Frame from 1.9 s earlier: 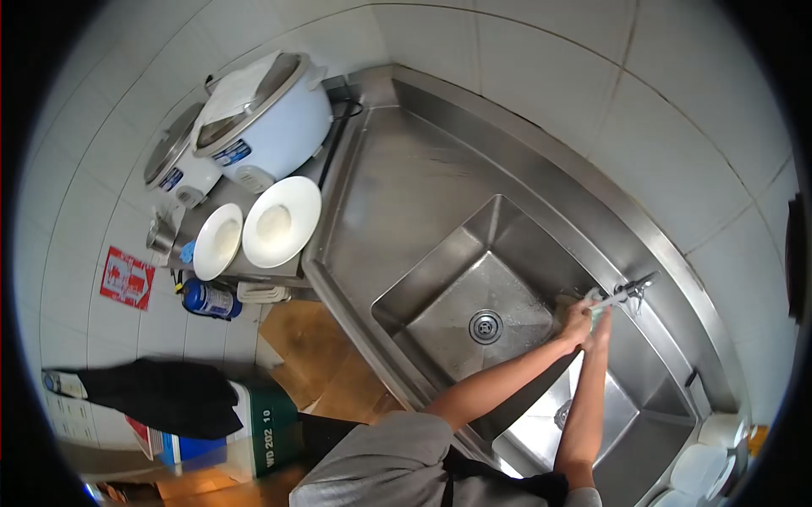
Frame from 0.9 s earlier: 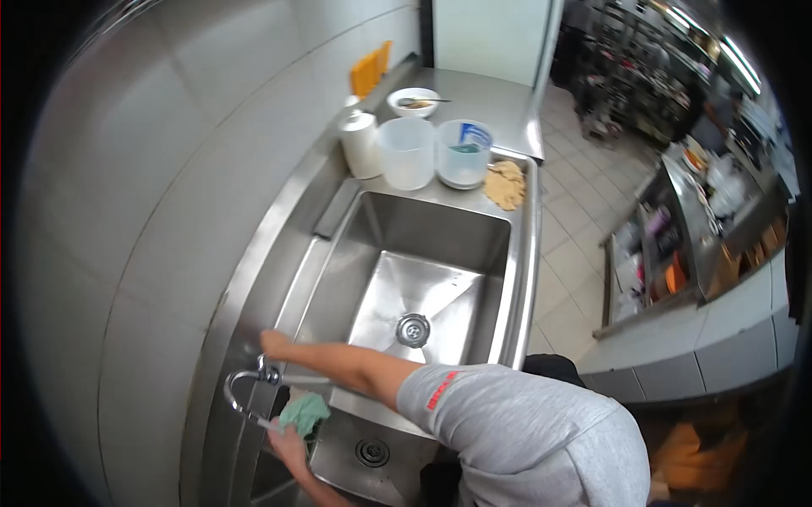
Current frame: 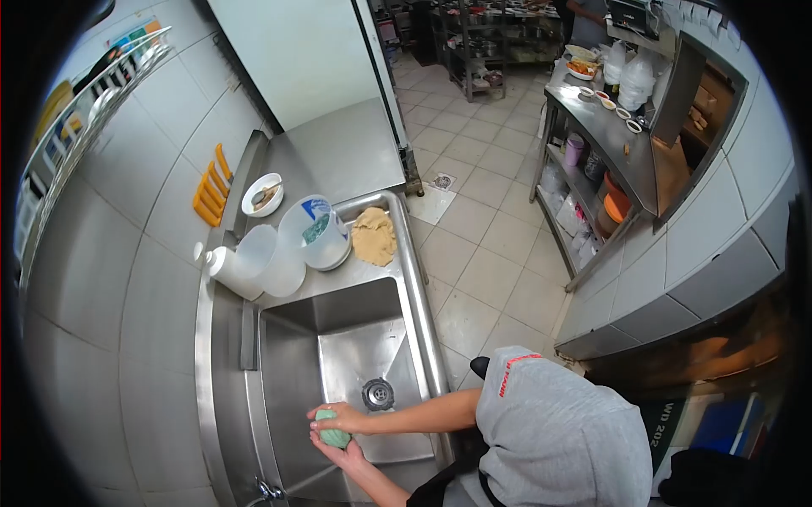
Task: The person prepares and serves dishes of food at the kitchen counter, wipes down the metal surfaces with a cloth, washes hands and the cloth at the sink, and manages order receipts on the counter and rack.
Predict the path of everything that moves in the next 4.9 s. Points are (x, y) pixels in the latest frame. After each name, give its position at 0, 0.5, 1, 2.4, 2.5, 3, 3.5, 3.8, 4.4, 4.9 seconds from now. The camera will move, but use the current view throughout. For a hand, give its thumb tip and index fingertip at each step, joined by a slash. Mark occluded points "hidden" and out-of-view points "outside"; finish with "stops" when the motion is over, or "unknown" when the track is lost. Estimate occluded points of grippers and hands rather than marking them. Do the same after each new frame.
green cloth: (332, 431) (353, 387) hidden (474, 117) (479, 106) (492, 79) (550, 69) (543, 61) (591, 101) (597, 131)
left hand: (311, 433)/(316, 421) (384, 381)/(385, 373) (390, 388)/(393, 384) (472, 109)/(480, 114) (481, 97)/(485, 103) (496, 66)/(497, 65) (483, 89)/(485, 91) (491, 68)/(493, 70) (502, 80)/(505, 85) (604, 100)/(607, 105)
right hand: (316, 427)/(321, 422) (334, 395)/(336, 396) (366, 387)/(370, 385) (479, 98)/(472, 110) (495, 94)/(486, 105) (494, 75)/(489, 76) (546, 73)/(547, 73) (545, 62)/(549, 62) (586, 101)/(589, 103) (590, 130)/(595, 130)

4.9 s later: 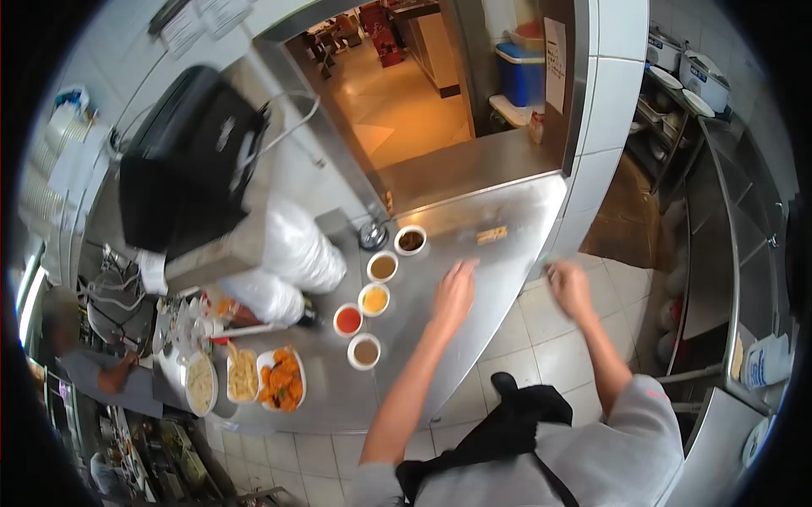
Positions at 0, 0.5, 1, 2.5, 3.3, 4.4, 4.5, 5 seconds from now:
green cloth: (552, 267) (557, 180) (455, 139) (289, 491) outside (326, 505) (324, 502) outside
brown cloth: hidden hidden hidden hidden outside (327, 491) (323, 490) (328, 499)
wooden clothespin: (492, 232) (440, 185) hidden (324, 350) stops
left hand: (472, 276)/(472, 269) (437, 192)/(432, 193) (399, 191)/(398, 192) (309, 504)/(309, 491) (340, 504)/(330, 495) (329, 506)/(327, 494) (329, 502)/(324, 490) outside/(340, 492)
right hand: (555, 280)/(547, 273) (552, 191)/(549, 191) (461, 148)/(464, 148) (306, 505)/(303, 500) (315, 501)/(319, 487) (321, 500)/(320, 491) (318, 500)/(318, 490) outside

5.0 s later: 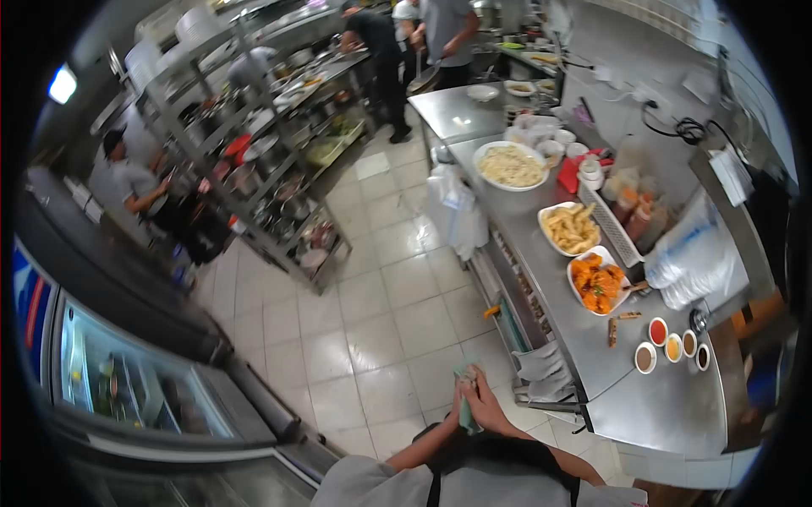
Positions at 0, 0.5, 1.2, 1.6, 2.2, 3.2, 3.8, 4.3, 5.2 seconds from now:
green cloth: (466, 399) (436, 392) (455, 375) (429, 385) (424, 288) (467, 137) stops
brown cloth: (494, 371) (482, 379) (487, 413) (469, 367) (446, 310) hidden hidden hidden hidden
left hand: (461, 374)/(483, 370) (417, 375)/(446, 364) (434, 396)/(450, 388) (386, 380)/(383, 373) (438, 289)/(442, 287) (510, 194)/(516, 194) (479, 211)/(485, 215) (526, 247)/(527, 257) (546, 216)/(549, 223)
right hand: (467, 386)/(468, 369) (499, 358)/(488, 361) (473, 394)/(474, 387) (483, 370)/(494, 364) (518, 353)/(514, 351) (611, 330)/(597, 324) (465, 169)/(446, 154) (626, 345)/(614, 349) (619, 298)/(615, 309)

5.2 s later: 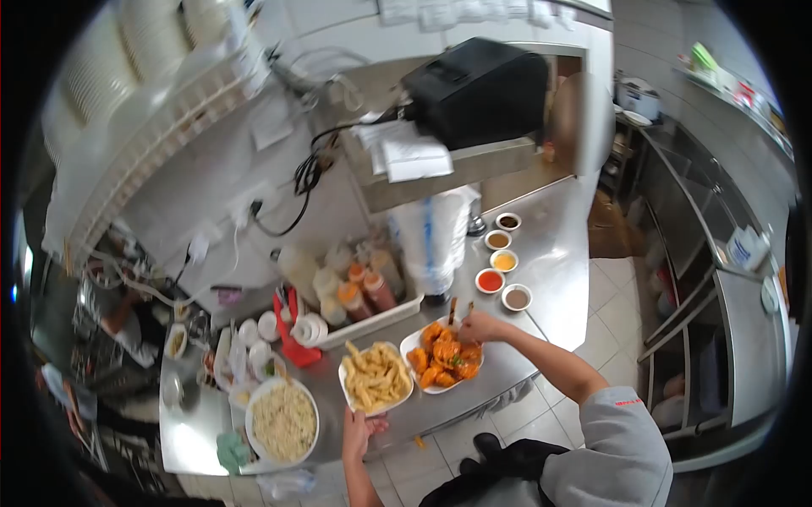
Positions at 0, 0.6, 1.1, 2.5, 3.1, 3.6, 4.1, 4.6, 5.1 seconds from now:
plate of orange glazed chicken: (443, 356) (490, 333) (553, 201) (518, 184) stops
plate of pale fried strips: (376, 378) (395, 386) (543, 265) (553, 224) stops
white order receipt: (542, 13) (542, 13) (542, 13) (574, 39) (571, 271) stops
left hand: (359, 406)/(364, 402) (371, 420)/(376, 410) (528, 289)/(525, 283) (573, 278)/(555, 273) (577, 297)/(568, 285) stops
right hand: (461, 332)/(469, 336) (513, 318)/(523, 321) (564, 196)/(570, 203) (580, 60)/(578, 53) (587, 282)/(580, 275) (579, 283)/(574, 281) (594, 278)/(589, 275) (592, 284)/(585, 281) (596, 289)/(588, 287)

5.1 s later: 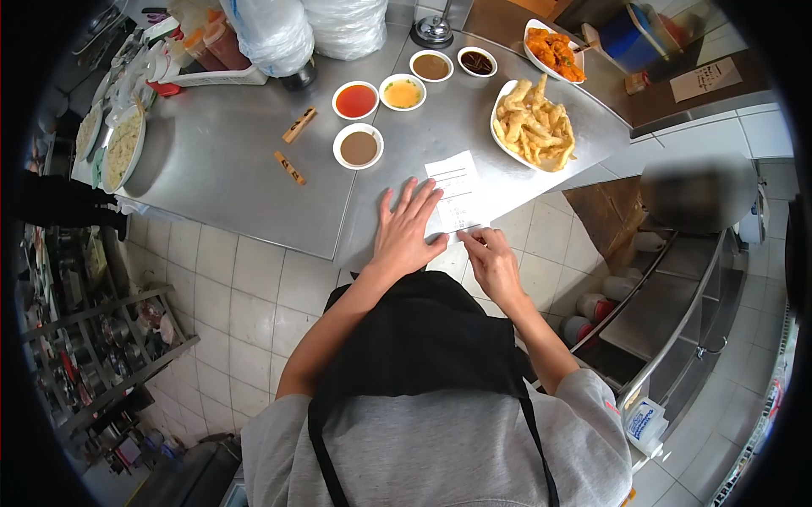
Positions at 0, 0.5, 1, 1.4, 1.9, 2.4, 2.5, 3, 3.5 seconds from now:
white order receipt: (455, 193) (455, 192) (454, 192) (454, 192) (454, 193) (457, 195) (456, 196) (455, 195) (509, 153)
right hand: (473, 250)/(463, 235) (469, 249)/(458, 234) (466, 247)/(455, 233) (466, 246)/(454, 233) (473, 246)/(460, 230) (497, 208)/(495, 191) (489, 205)/(488, 189) (484, 228)/(476, 213) (528, 170)/(548, 136)

